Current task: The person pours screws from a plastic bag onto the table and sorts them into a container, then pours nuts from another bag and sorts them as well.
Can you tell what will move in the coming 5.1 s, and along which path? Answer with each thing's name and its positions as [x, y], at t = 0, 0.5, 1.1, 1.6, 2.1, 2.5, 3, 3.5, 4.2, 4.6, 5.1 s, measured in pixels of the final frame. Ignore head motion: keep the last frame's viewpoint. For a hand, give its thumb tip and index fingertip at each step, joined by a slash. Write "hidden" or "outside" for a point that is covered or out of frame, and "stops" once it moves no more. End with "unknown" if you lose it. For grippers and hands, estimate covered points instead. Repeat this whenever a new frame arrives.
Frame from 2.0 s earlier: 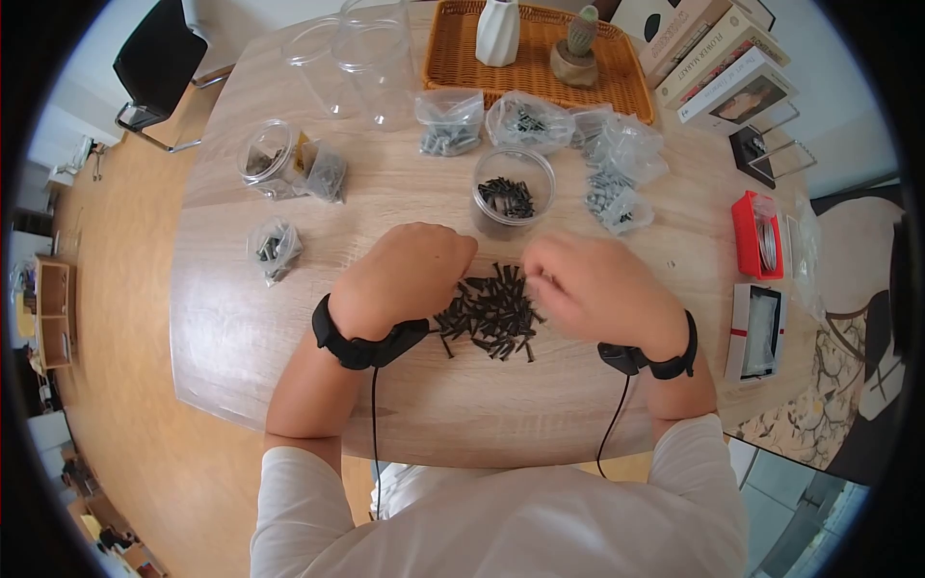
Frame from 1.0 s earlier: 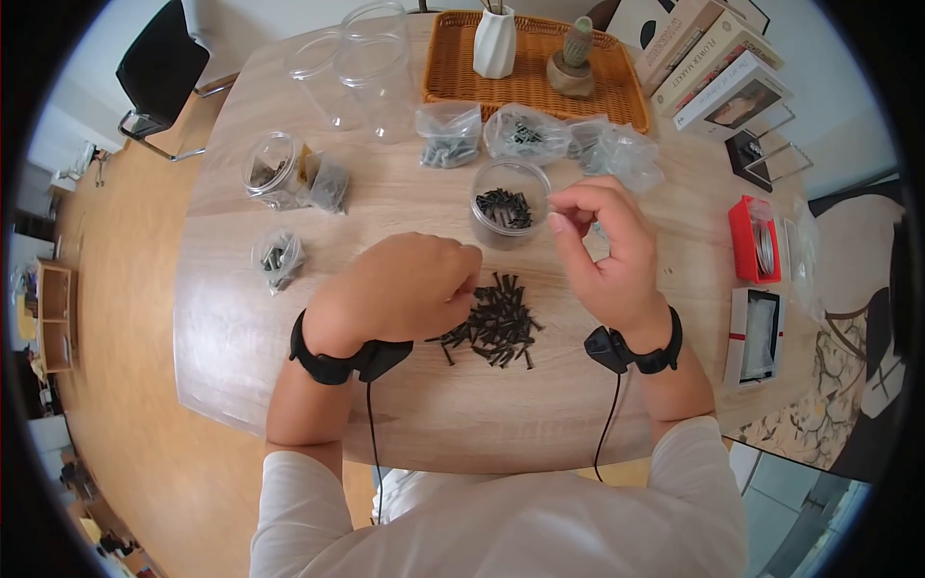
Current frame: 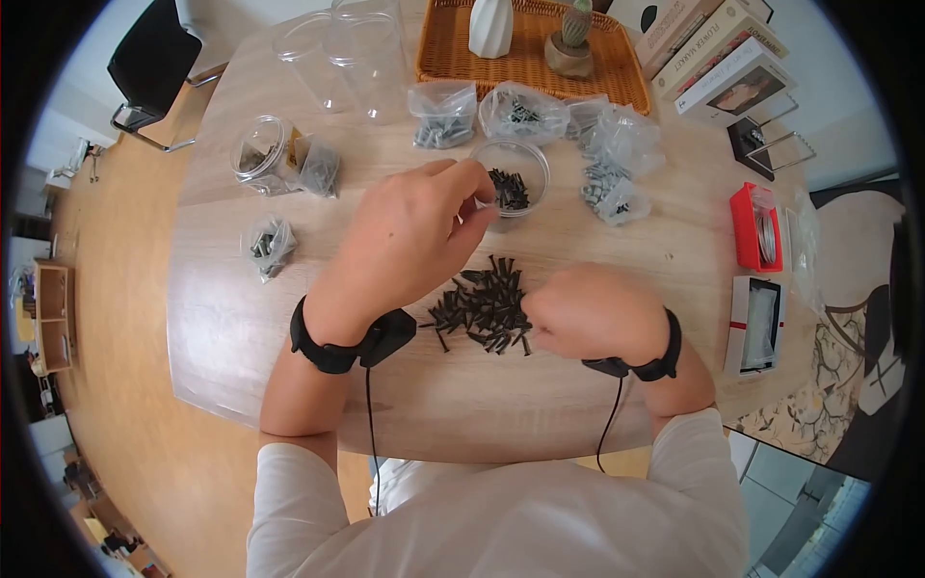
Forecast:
left hand: [483, 213]/[481, 191] [480, 233]/[475, 221] [441, 278]/[441, 266] [447, 273]/[450, 269] [451, 253]/[452, 250] [472, 188]/[478, 164] [466, 193]/[464, 178] [468, 197]/[465, 181] [470, 223]/[473, 205] [473, 225]/[473, 207] [444, 262]/[447, 257]
right hand: [542, 328]/[550, 317] [518, 345]/[517, 331] [518, 337]/[518, 334] [517, 335]/[517, 329] [520, 332]/[522, 329] [516, 333]/[522, 326] [501, 298]/[506, 289] [530, 227]/[533, 203] [458, 348]/[452, 338] [462, 338]/[456, 329] [533, 261]/[530, 253]

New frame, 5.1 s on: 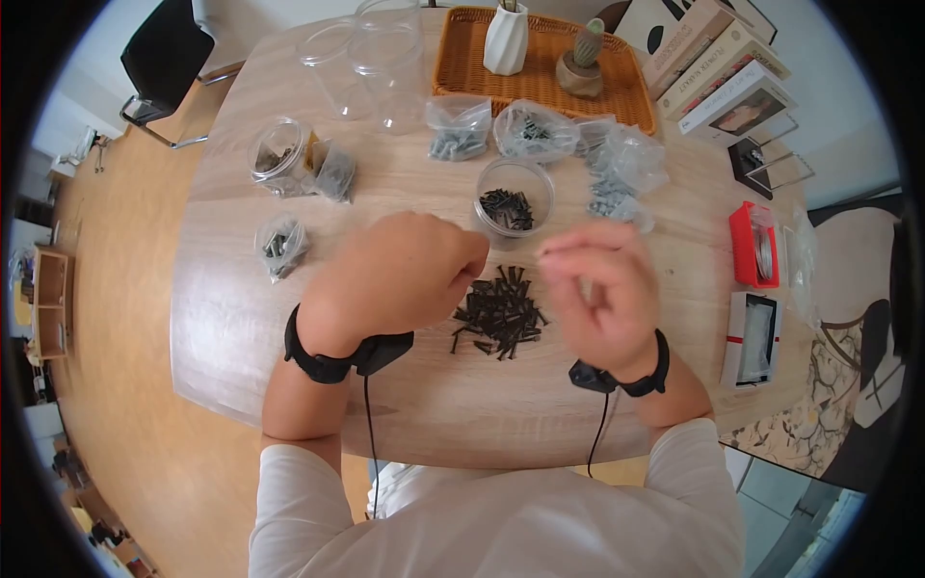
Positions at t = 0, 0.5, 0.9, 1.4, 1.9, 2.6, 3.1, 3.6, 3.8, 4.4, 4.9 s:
left hand: [458, 270]/[461, 265] [469, 314]/[467, 295] [465, 308]/[461, 302] [478, 310]/[475, 301] [478, 300]/[476, 293] [495, 198]/[500, 176] [485, 303]/[491, 295] [474, 310]/[473, 306] [472, 308]/[469, 306] [480, 311]/[476, 309] [493, 294]/[494, 283]
right hand: [545, 272]/[544, 263] [561, 230]/[564, 202] [548, 305]/[550, 297] [548, 312]/[541, 302] [543, 309]/[533, 297] [537, 309]/[529, 293] [539, 309]/[531, 300] [542, 306]/[539, 298] [540, 304]/[538, 299] [562, 216]/[571, 194] [539, 272]/[543, 259]

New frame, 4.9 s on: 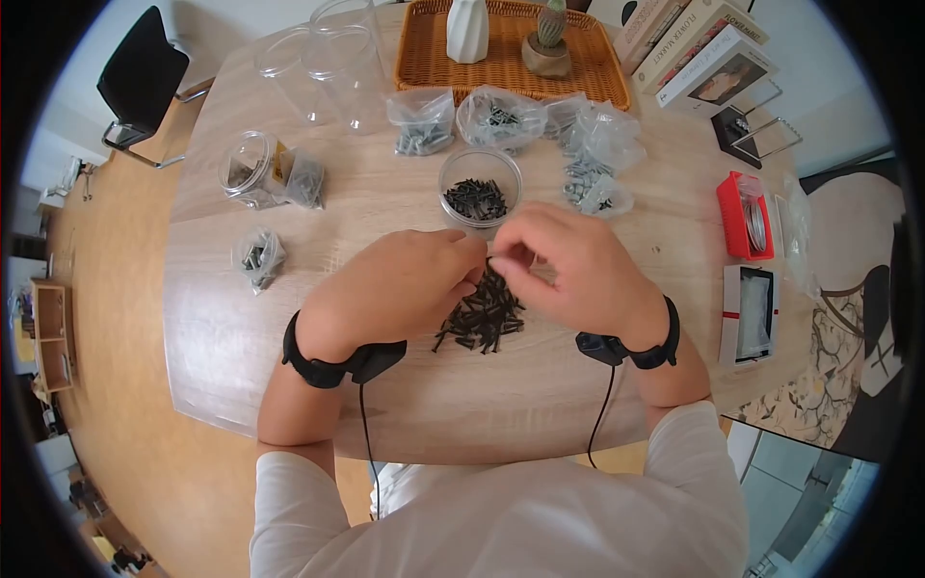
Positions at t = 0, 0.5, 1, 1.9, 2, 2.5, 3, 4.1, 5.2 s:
left hand: [465, 288]/[465, 276] [470, 271]/[465, 247] [450, 285]/[459, 267] [446, 282]/[454, 270] [447, 281]/[454, 268] [474, 246]/[478, 229] [449, 190]/[462, 175] [425, 256]/[418, 247] [426, 261]/[427, 262]
right hand: [507, 262]/[509, 248] [497, 277]/[495, 265] [530, 207]/[530, 176] [524, 298]/[520, 287] [525, 295]/[519, 288] [523, 303]/[515, 293] [522, 305]/[517, 293] [520, 297]/[515, 285] [513, 279]/[520, 270]

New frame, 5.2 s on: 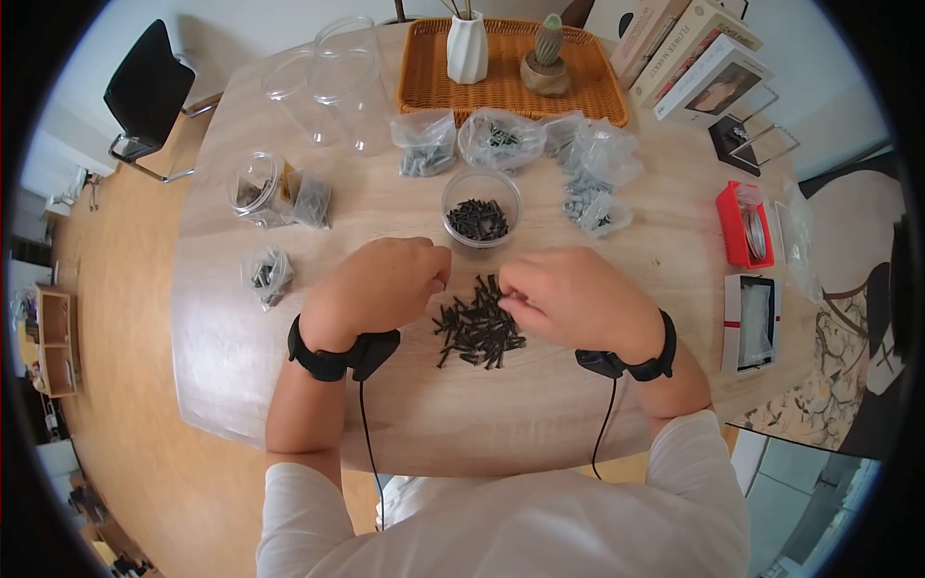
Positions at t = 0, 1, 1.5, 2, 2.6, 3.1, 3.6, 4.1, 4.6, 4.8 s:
left hand: [430, 280]/[431, 281] [460, 216]/[464, 207] [438, 214]/[459, 202] [451, 307]/[458, 298] [454, 304]/[454, 295] [443, 303]/[449, 295] [461, 297]/[466, 284] [464, 295]/[470, 280] [447, 188]/[444, 159] [436, 224]/[449, 203]
right hand: [514, 297]/[520, 288] [526, 300]/[533, 295] [524, 302]/[532, 295] [527, 311]/[530, 302] [526, 314]/[527, 300] [522, 287]/[522, 276] [516, 260]/[519, 245] [513, 302]/[516, 295] [519, 309]/[518, 301] [520, 304]/[519, 295]

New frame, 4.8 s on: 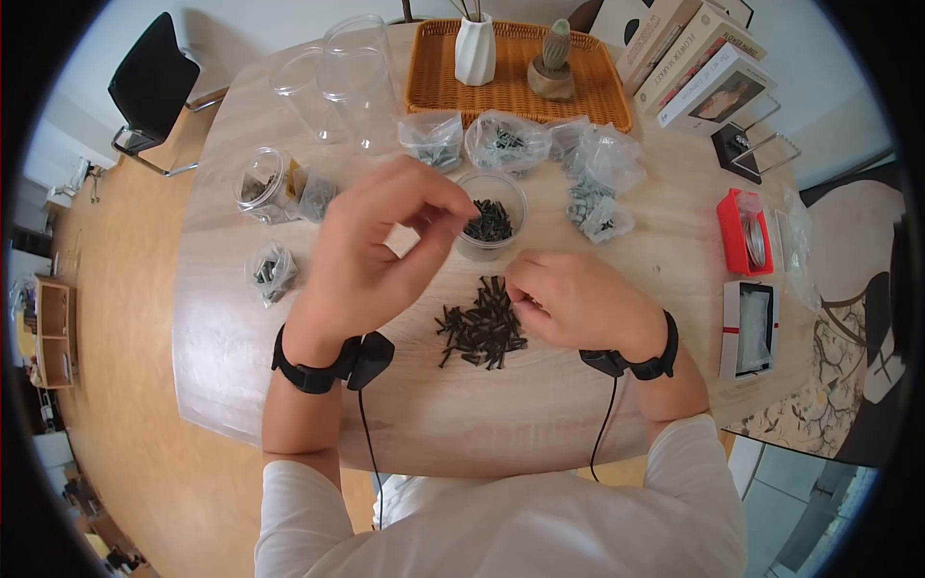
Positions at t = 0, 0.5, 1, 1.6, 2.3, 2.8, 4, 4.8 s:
black screw: hidden hidden hidden hidden [494, 302] [482, 213] hidden hidden
left hand: [444, 223]/[458, 203] [471, 311]/[478, 305] [479, 312]/[483, 301] [480, 307]/[476, 302] [482, 303]/[486, 292] [486, 225]/[483, 211] [436, 315]/[447, 295] [438, 314]/[450, 299]
right hand: [524, 306]/[523, 296] [525, 310]/[525, 304] [524, 320]/[530, 311] [526, 318]/[527, 309] [523, 317]/[521, 309] [521, 314]/[524, 305] [524, 314]/[529, 305] [522, 239]/[523, 209]

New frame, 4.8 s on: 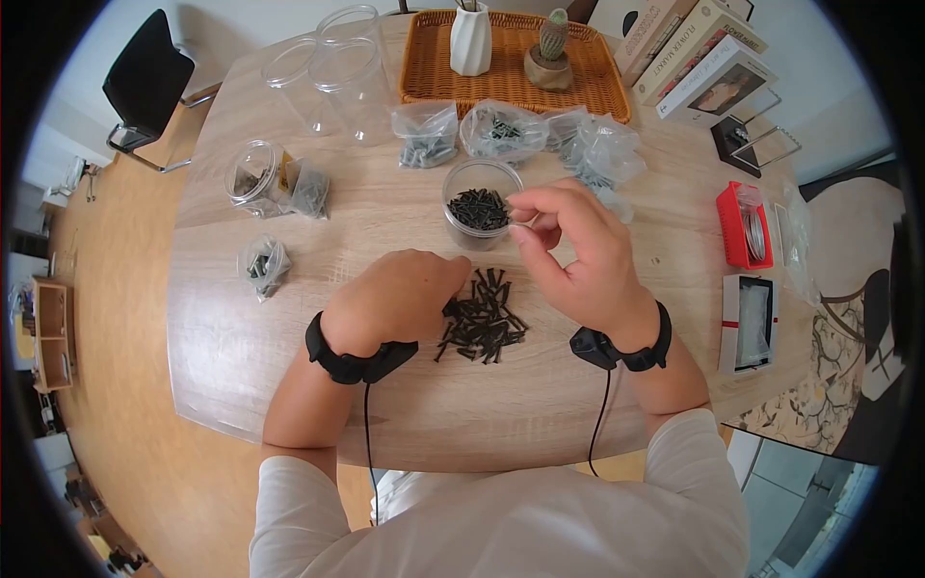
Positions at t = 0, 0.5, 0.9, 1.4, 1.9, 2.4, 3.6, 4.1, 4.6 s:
black screw: hidden [459, 280] [491, 215] hidden hidden hidden hidden hidden hidden
black screw: hidden hidden hidden hidden hidden hidden [488, 282] [526, 221] hidden
left hand: [433, 307]/[445, 292] [449, 289]/[460, 279] [482, 230]/[481, 211] [481, 257]/[483, 238] [434, 292]/[437, 283] [432, 297]/[444, 289] [469, 286]/[473, 259] [437, 288]/[439, 271] [431, 307]/[432, 288]
right hand: [518, 231]/[519, 199] [520, 310]/[522, 306] [527, 319]/[529, 314] [529, 320]/[536, 314] [531, 318]/[539, 315] [530, 309]/[531, 302] [504, 292]/[503, 277] [525, 235]/[532, 215] [518, 276]/[514, 262]

